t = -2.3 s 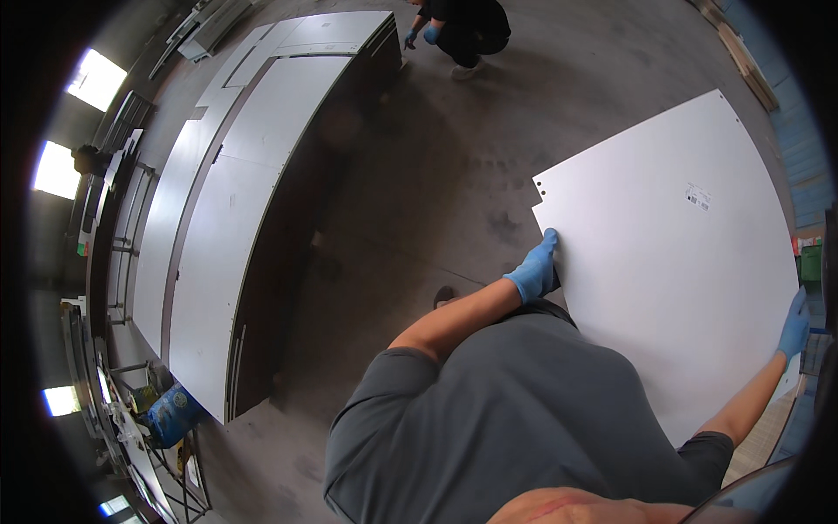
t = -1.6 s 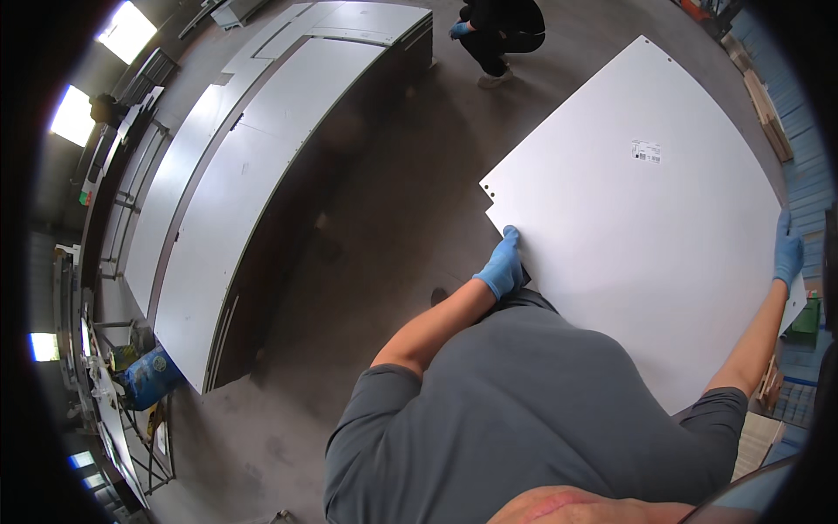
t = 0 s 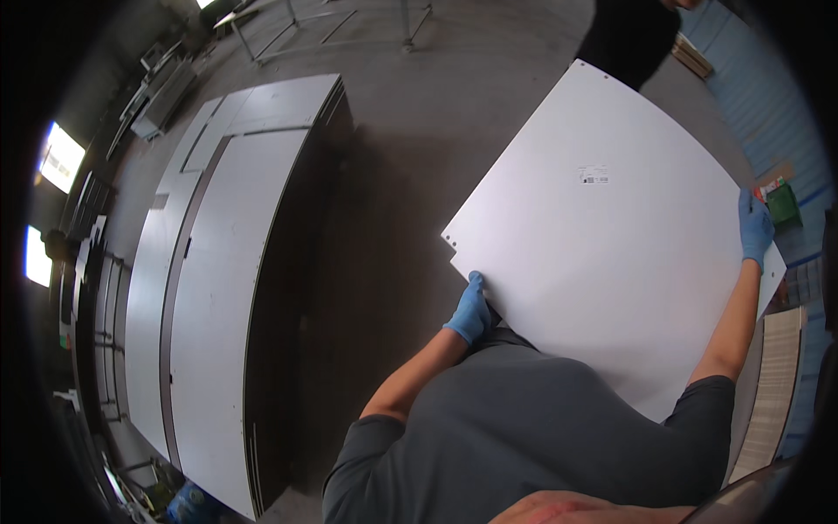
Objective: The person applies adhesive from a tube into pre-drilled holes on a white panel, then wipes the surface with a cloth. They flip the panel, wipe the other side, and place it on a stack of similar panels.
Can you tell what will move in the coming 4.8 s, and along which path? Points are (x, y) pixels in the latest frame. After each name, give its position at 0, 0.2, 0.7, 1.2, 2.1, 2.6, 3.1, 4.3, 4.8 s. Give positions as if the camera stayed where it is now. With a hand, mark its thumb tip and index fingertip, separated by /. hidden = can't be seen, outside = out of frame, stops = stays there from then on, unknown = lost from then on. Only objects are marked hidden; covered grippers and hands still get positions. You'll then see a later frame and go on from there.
white panel with notched corner and label: (613, 242) (615, 227) (579, 127) (481, 62) (367, 36) (325, 78) (308, 112) (282, 111) (267, 106)
left hand: (477, 270)/(501, 278) (477, 269)/(503, 278) (468, 201)/(494, 207) (412, 144)/(437, 145) (347, 97)/(359, 94) (363, 143)/(351, 144) (344, 161)/(349, 155) (247, 181)/(257, 188) (203, 169)/(211, 181)
right hand: (746, 189)/(751, 203) (755, 168)/(759, 182) (685, 40)/(696, 56) outside outside (289, 29)/(300, 26) (268, 75)/(278, 72) (288, 69)/(299, 68) (319, 59)/(329, 60)

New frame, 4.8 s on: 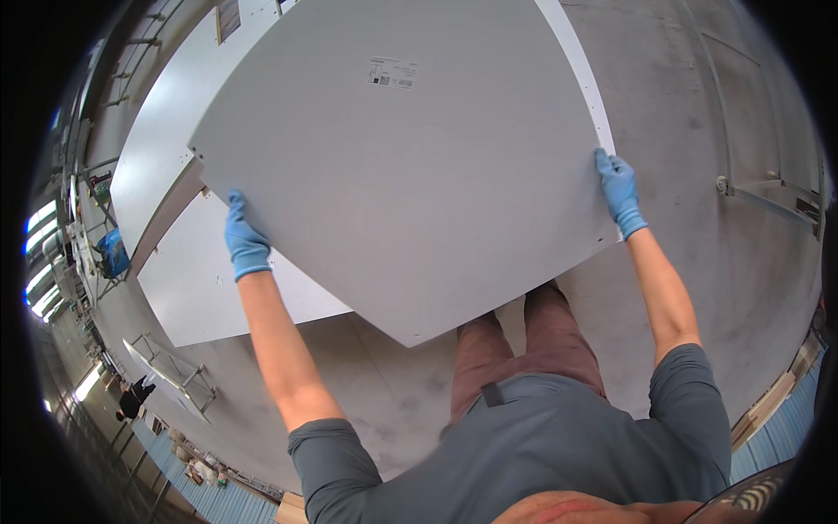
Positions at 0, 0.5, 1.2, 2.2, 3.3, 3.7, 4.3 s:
white panel with notched corner and label: (412, 155) (446, 189) (448, 190) (452, 180) (453, 179) (443, 180) (452, 165)
left hand: (235, 192)/(251, 187) (335, 266)/(351, 254) (407, 314)/(420, 307) (431, 302)/(439, 299) (425, 301)/(437, 296) (415, 298)/(433, 295) (415, 297)/(433, 295)
right hand: (596, 150)/(599, 173) (567, 57)/(587, 73) (488, 55)/(509, 55) (476, 43)/(494, 38) (482, 48)/(479, 42) (534, 88)/(545, 63) (584, 114)/(594, 111)

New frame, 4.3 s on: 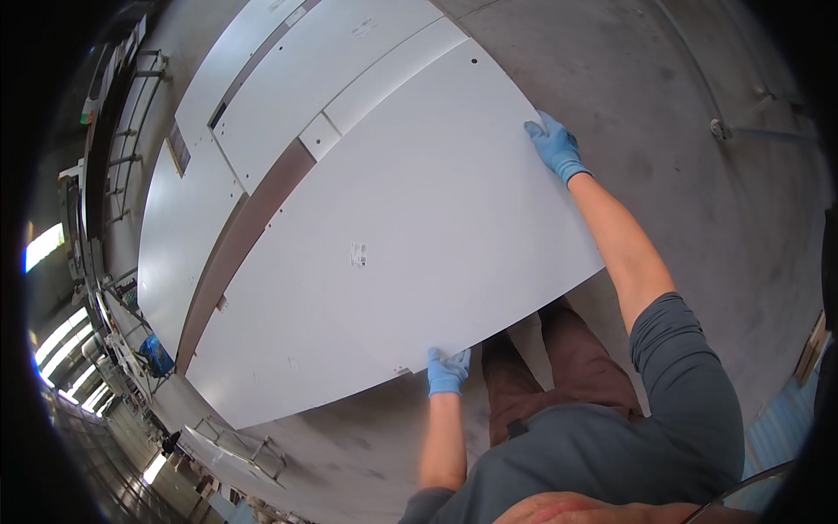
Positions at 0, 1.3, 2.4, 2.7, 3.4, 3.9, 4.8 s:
white panel with notched corner and label: (419, 220) (425, 233) (426, 219) (461, 208) (472, 211) (486, 210) (471, 211)
left hand: (428, 346)/(446, 339) (419, 359)/(428, 346) (427, 341)/(404, 349) (493, 265)/(458, 238) (503, 230)/(465, 194) unknown
right hand: (527, 122)/(539, 112) (545, 105)/(552, 105) (559, 133)/(564, 124) (603, 231)/(613, 221) (576, 260)/(571, 265) stops

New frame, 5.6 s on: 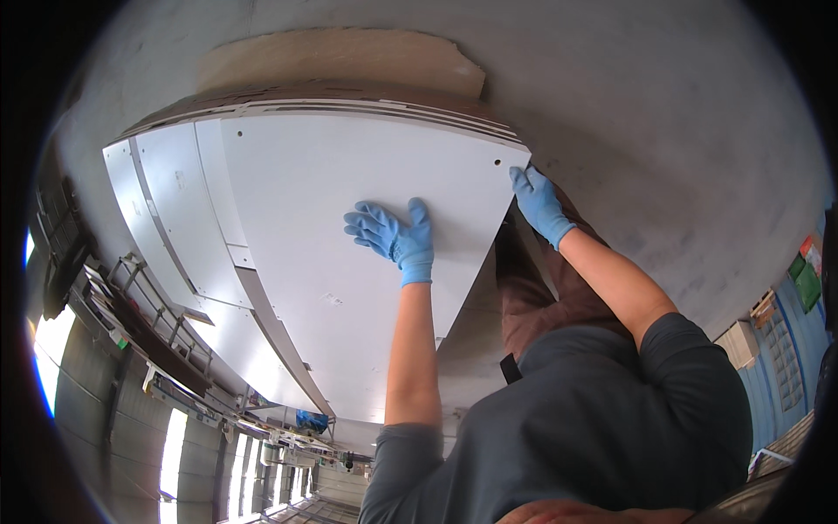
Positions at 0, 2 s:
white panel with notched corner and label: (363, 223) (380, 347)
left hand: (415, 202)/(357, 205) (564, 346)/(571, 343)
right hand: (510, 171)/(513, 179) (488, 346)/(468, 346)

